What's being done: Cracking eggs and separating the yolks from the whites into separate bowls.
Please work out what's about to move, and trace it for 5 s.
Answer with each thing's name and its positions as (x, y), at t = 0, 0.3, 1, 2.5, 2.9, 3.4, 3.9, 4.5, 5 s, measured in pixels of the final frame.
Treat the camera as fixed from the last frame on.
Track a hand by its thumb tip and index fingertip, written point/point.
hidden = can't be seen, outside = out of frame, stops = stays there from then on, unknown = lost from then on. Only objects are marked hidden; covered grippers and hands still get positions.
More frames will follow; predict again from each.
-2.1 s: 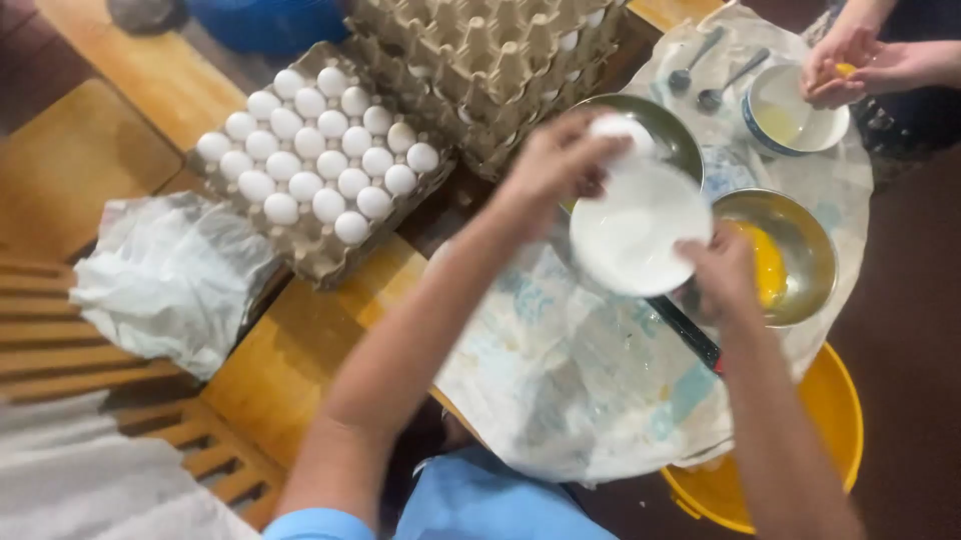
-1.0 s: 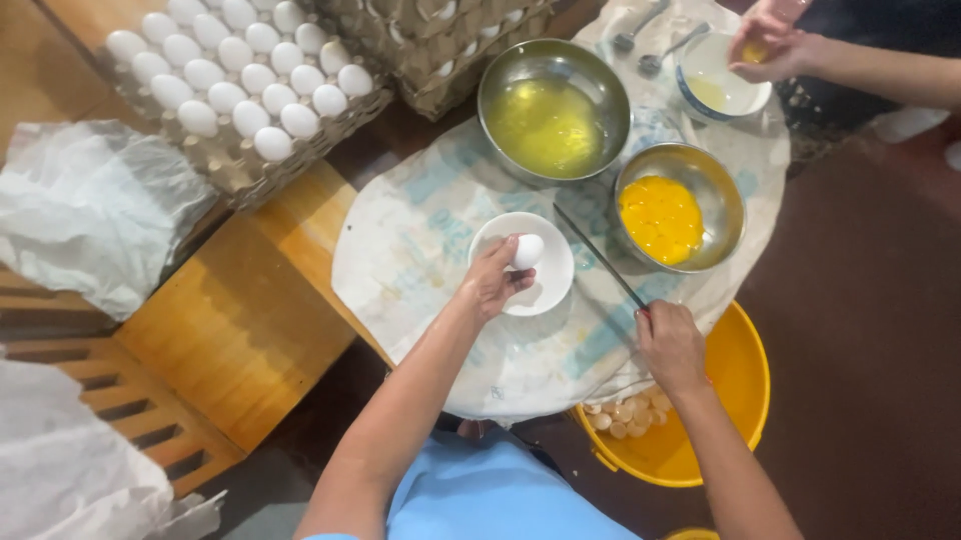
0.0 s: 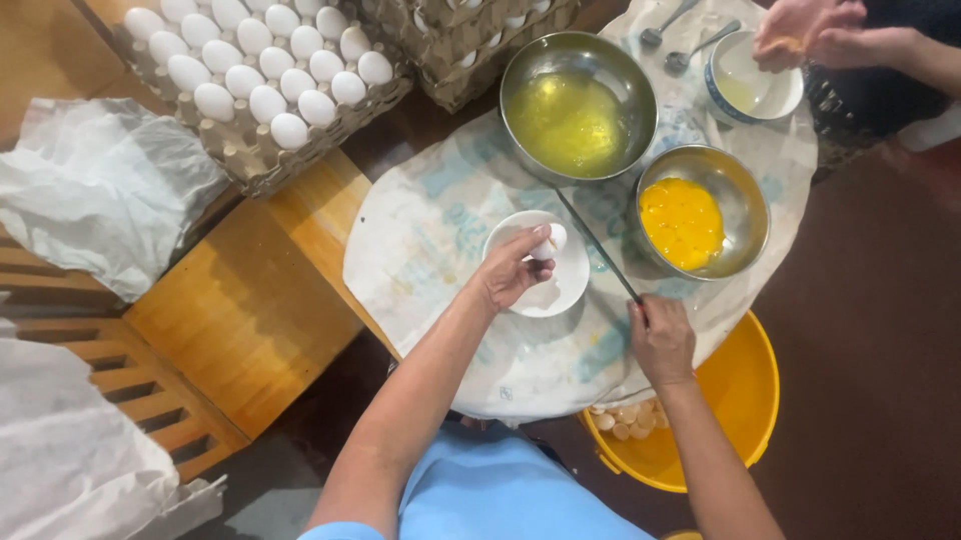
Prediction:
knife with black blade and red handle: (619, 276) (614, 278) (645, 297) stops
white egg: (548, 240) (545, 243) (551, 244) (539, 239) (548, 222) (530, 237) (527, 207) (554, 208) (577, 209)
left hand: (547, 229)/(551, 230) (551, 236)/(543, 231) (548, 237)/(552, 229) (529, 228)/(546, 222) (540, 210)/(553, 202) (533, 227)/(537, 217) (539, 211)/(533, 190) (505, 255)/(515, 240) (589, 218)/(574, 194)
right hand: (631, 305)/(637, 307) (607, 295)/(634, 289) (546, 255)/(545, 224) (754, 359)/(793, 339) (606, 253)/(589, 244) (538, 261)/(531, 234) (544, 264)/(534, 227) (557, 264)/(545, 228) (545, 270)/(539, 235)

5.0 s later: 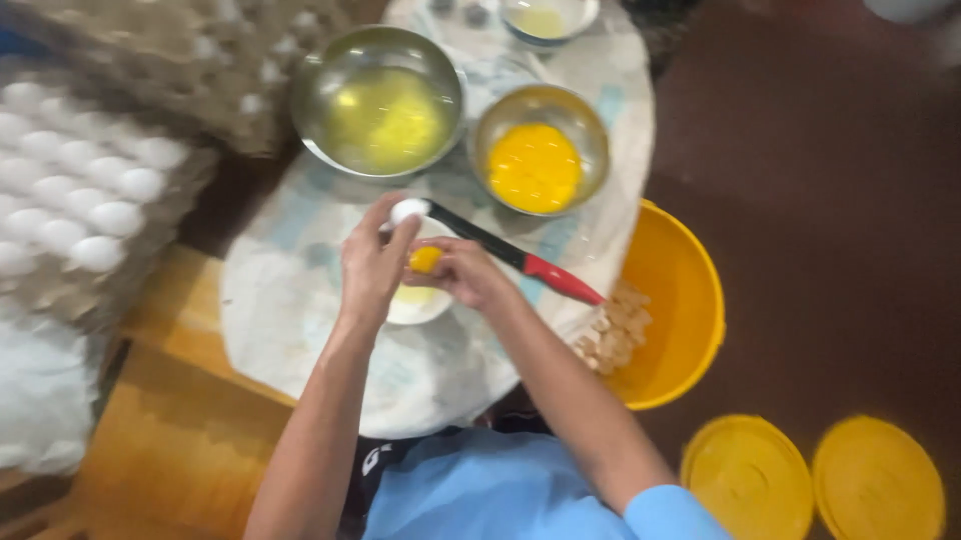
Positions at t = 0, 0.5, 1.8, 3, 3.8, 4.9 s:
white egg: (407, 214) (646, 318) hidden hidden hidden hidden
egg yolk: (425, 260) (428, 265) (398, 258) (412, 268) (403, 260) (398, 257)
left hand: (417, 220)/(401, 201) (548, 237)/(544, 197) (385, 224)/(412, 239) (395, 238)/(409, 241) (390, 230)/(415, 238) (398, 227)/(412, 232)
right hand: (432, 275)/(413, 244) (427, 277)/(416, 258) (418, 240)/(382, 227) (421, 220)/(406, 244) (403, 188)/(398, 211) (397, 208)/(382, 239)

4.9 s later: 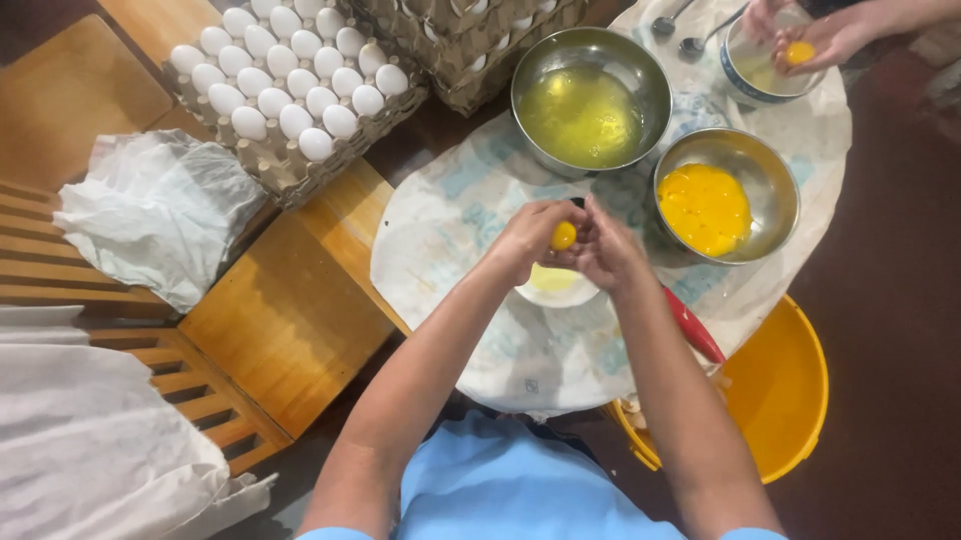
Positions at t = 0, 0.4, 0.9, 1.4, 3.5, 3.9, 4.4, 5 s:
knife with black blade and red handle: (671, 301) (671, 301) (671, 301) (671, 301) (641, 252) (652, 272) (650, 289) (602, 265)
white egg: hidden hidden hidden hidden hidden (525, 145) (567, 245) (560, 243)
egg yolk: (563, 235) (591, 236) (588, 255) (717, 191) hidden hidden hidden hidden
left hand: (577, 208)/(585, 218) (548, 189)/(553, 192) (550, 229)/(557, 226) (562, 249)/(565, 250) unknown
right hand: (584, 191)/(554, 214) (605, 195)/(576, 214) (608, 219)/(575, 235) (740, 161)/(713, 176) (658, 302)/(671, 277) (665, 316)/(676, 298) (653, 312)/(656, 307) (617, 298)/(621, 295)

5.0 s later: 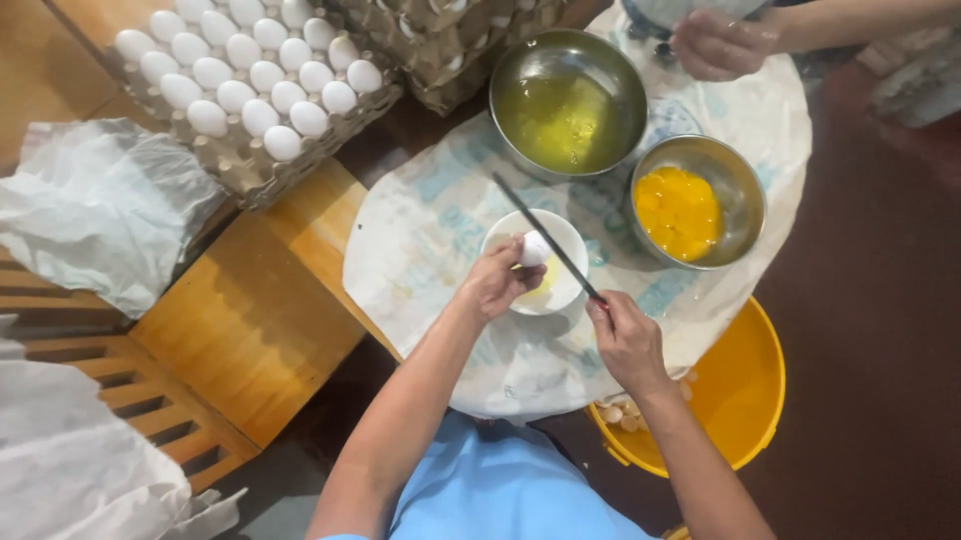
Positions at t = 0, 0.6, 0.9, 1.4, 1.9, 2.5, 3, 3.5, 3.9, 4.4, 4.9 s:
knife with black blade and red handle: (575, 273) (618, 288) (594, 297) stops
white egg: (533, 249) (540, 248) (551, 258) (543, 267) (536, 259) (537, 255) (536, 255) (538, 255) stops
left hand: (522, 238)/(530, 241) (539, 240)/(540, 241) (550, 250)/(550, 250) (542, 262)/(546, 251) (534, 251)/(540, 242) (531, 248)/(540, 240) (531, 243)/(542, 243) (535, 243)/(543, 239) stops
right hand: (590, 306)/(594, 303) (623, 315)/(642, 302) (559, 267)/(565, 240) (538, 271)/(541, 255) (530, 263)/(533, 247) (529, 261)/(532, 244) (533, 255)/(534, 243) (537, 256)/(535, 240) (536, 254)/(537, 238) stops

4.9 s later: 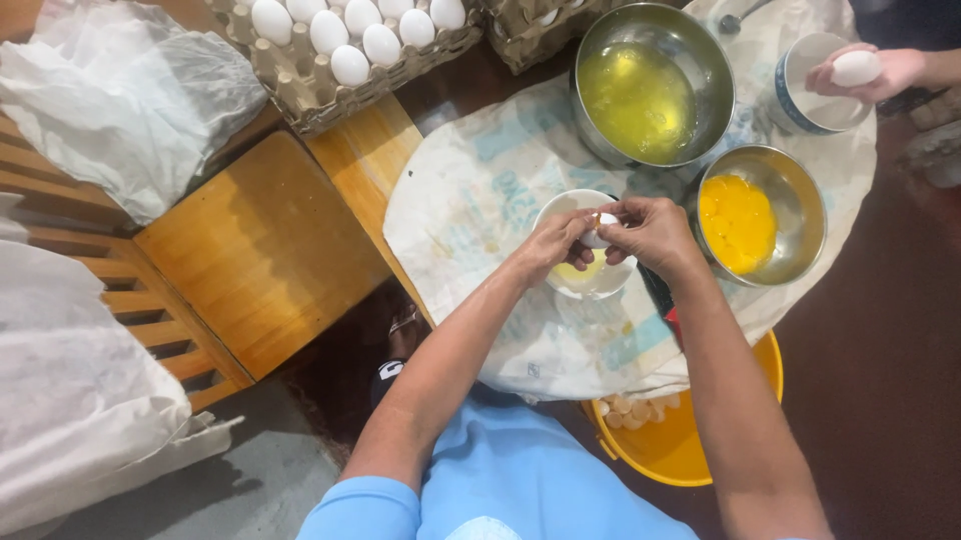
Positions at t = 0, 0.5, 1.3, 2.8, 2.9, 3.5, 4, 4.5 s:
white egg: (599, 229) (595, 227) (580, 223) (595, 222) (597, 220) (604, 185) (681, 228) (763, 273)
egg yolk: hidden (598, 224) (585, 222) (597, 228) (599, 228) (605, 235) (607, 237) (586, 244)
white eggshell half: hidden (628, 218) (642, 243) hidden hidden hidden hidden hidden
left hand: (594, 217)/(601, 214) (584, 215)/(596, 209) (571, 213)/(584, 208) (602, 212)/(605, 208) (606, 213)/(607, 208) (613, 187)/(609, 175) (560, 239)/(571, 213) (763, 295)/(772, 260)
right hand: (598, 234)/(604, 213) (618, 221)/(621, 201) (628, 248)/(644, 223) (596, 256)/(590, 224) (597, 257)/(589, 222) (606, 258)/(597, 219) (608, 259)/(597, 220) (586, 259)/(582, 223)

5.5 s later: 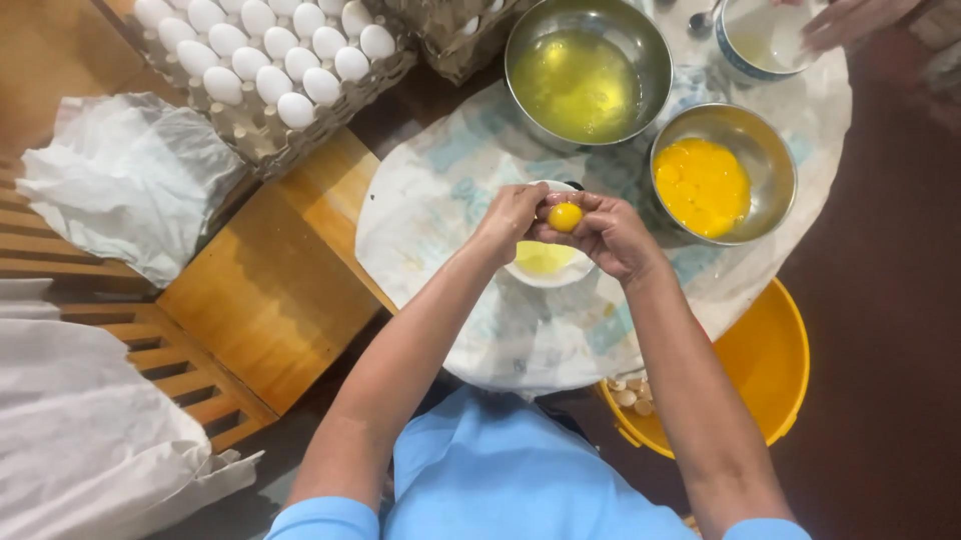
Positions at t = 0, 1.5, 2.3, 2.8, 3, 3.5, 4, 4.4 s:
egg yolk: (565, 216) (560, 225) (539, 222) (551, 221) (556, 218) (538, 222) (558, 225) (587, 240)
left hand: (547, 188)/(555, 201) (548, 179)/(550, 183) (542, 194)/(556, 208) (554, 191)/(560, 196) (527, 176)/(533, 179) (540, 195)/(556, 206) (570, 197)/(573, 206) (527, 205)/(526, 208)
right hand: (574, 233)/(553, 196) (565, 241)/(546, 206) (593, 193)/(559, 163) (556, 236)/(540, 203) (565, 233)/(543, 203) (606, 193)/(562, 151) (559, 242)/(548, 208) (595, 255)/(575, 223)

